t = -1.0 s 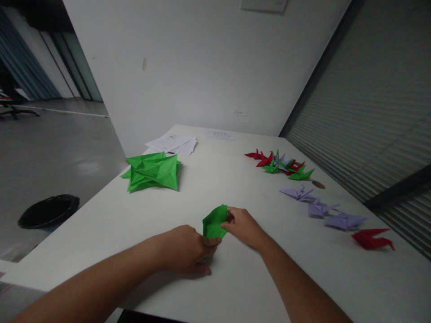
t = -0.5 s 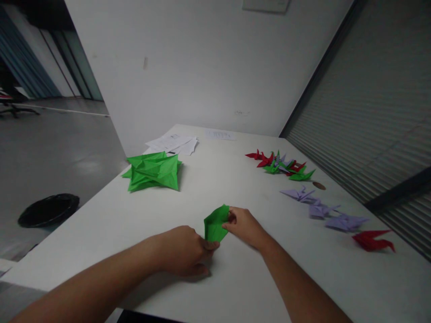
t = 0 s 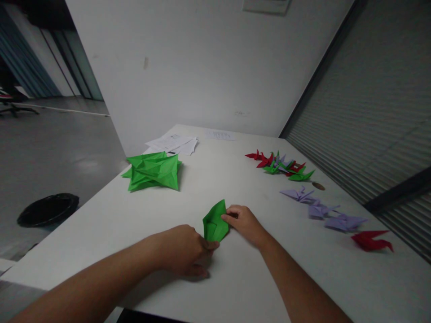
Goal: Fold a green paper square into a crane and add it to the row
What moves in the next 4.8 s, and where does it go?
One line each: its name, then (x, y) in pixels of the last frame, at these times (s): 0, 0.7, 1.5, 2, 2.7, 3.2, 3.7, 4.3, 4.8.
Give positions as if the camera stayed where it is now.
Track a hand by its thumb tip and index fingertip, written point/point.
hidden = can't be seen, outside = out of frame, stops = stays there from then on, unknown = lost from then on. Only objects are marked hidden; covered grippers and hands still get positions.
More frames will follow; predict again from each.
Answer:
left hand: (204, 277)/(214, 255) (203, 282)/(212, 262) (197, 214)/(205, 213) (203, 218)/(210, 219) (209, 220)/(208, 214) (210, 225)/(212, 220) (212, 225)/(211, 220) (212, 220)/(206, 219) (211, 215)/(205, 211)
right hand: (221, 215)/(227, 223) (224, 207)/(227, 214) (225, 224)/(224, 222) (224, 223)/(223, 222) (224, 219)/(226, 222) (225, 215)/(228, 218) (222, 216)/(228, 220) (219, 218)/(225, 220) (220, 216)/(226, 218)

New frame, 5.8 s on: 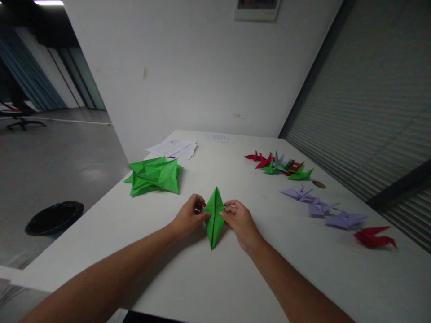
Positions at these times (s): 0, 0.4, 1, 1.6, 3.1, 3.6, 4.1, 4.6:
partly folded green origami paper: (214, 217) (214, 218) (216, 228) (224, 218) (217, 232) (221, 222) (226, 216) (222, 224)
left hand: (209, 214)/(204, 205) (214, 216)/(207, 203) (217, 225)/(212, 210) (217, 231)/(215, 214) (216, 240)/(217, 220) (214, 242)/(215, 221) stops
right hand: (218, 211)/(224, 207) (217, 211)/(223, 207) (212, 216)/(221, 206) (223, 205)/(232, 199) (226, 200)/(230, 199) (231, 193)/(235, 194) (238, 190)/(242, 191) (232, 195)/(235, 195)

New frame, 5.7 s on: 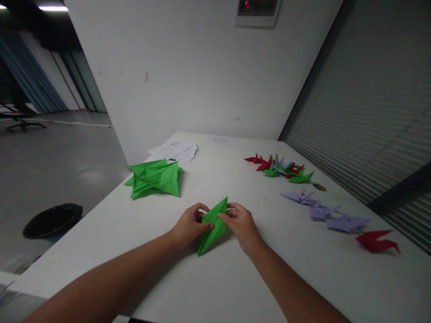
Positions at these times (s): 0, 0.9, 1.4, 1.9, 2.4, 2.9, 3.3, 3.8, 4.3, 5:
partly folded green origami paper: (213, 226) (211, 220) (213, 222) (217, 223) (221, 234) (222, 232) (220, 226) (219, 221) (212, 223) (213, 222)
left hand: (217, 226)/(209, 214) (213, 218)/(204, 209) (210, 216)/(200, 212) (208, 219)/(203, 218) (211, 234)/(218, 235) (210, 232)/(217, 226) (211, 223)/(208, 208) (214, 220)/(211, 216) (212, 218)/(204, 216) (212, 221)/(203, 216)
right hand: (218, 213)/(223, 209) (215, 220)/(218, 218) (218, 219)/(222, 215) (221, 220)/(225, 218) (227, 226)/(226, 226) (224, 225)/(225, 222) (224, 220)/(224, 217) (224, 219)/(223, 217) (220, 221)/(225, 223) (217, 221)/(215, 222)

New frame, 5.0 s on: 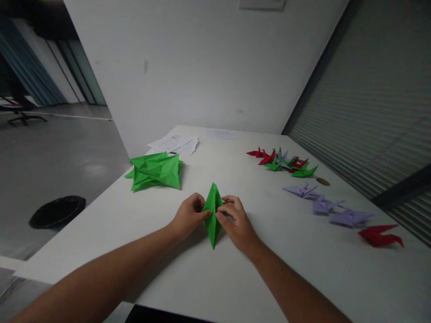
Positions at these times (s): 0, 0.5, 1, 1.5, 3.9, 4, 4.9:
left hand: (212, 213)/(204, 208) (217, 213)/(215, 213) (215, 215)/(209, 210) (216, 213)/(205, 206) (210, 230)/(213, 233) (209, 233)/(215, 233) (207, 236)/(219, 229)
right hand: (217, 213)/(216, 214) (216, 217)/(219, 218) (217, 216)/(225, 205) (217, 213)/(222, 201) (219, 231)/(215, 231) (219, 229)/(216, 232) (222, 221)/(224, 226)

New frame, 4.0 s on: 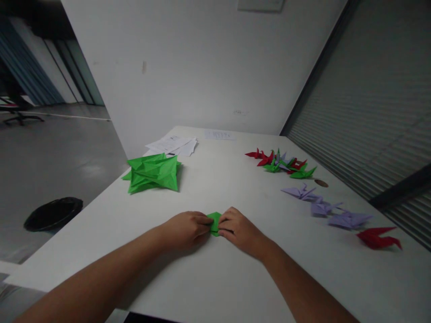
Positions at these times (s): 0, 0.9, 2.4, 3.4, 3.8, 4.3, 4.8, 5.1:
left hand: (207, 236)/(213, 236) (205, 240)/(217, 233) (205, 241)/(218, 235) (206, 233)/(218, 230) (207, 236)/(218, 234) (208, 238)/(213, 240) (206, 235)/(209, 236) (207, 238)/(207, 238)
right hand: (217, 232)/(214, 235) (221, 224)/(222, 228) (221, 225)/(221, 230) (224, 222)/(226, 227) (225, 221)/(226, 226) (224, 222)/(227, 226) (231, 223)/(237, 222) (231, 223)/(234, 220)

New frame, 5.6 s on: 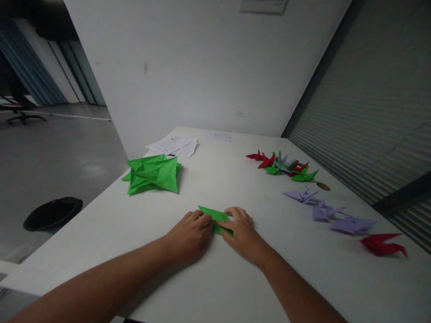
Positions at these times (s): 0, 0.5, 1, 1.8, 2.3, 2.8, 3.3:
partly folded green origami paper: (218, 222) (221, 230) (221, 231) (222, 237) stops
left hand: (210, 240)/(214, 227) (211, 256)/(219, 235) (213, 270)/(223, 243) (213, 270)/(222, 237) (212, 269)/(220, 238) (210, 265)/(219, 238) (209, 265)/(219, 239)
right hand: (222, 231)/(215, 225) (226, 237)/(217, 233) (230, 235)/(217, 232) (228, 228)/(224, 227) (228, 230)/(222, 233) (225, 234)/(222, 239) (225, 235)/(224, 239)

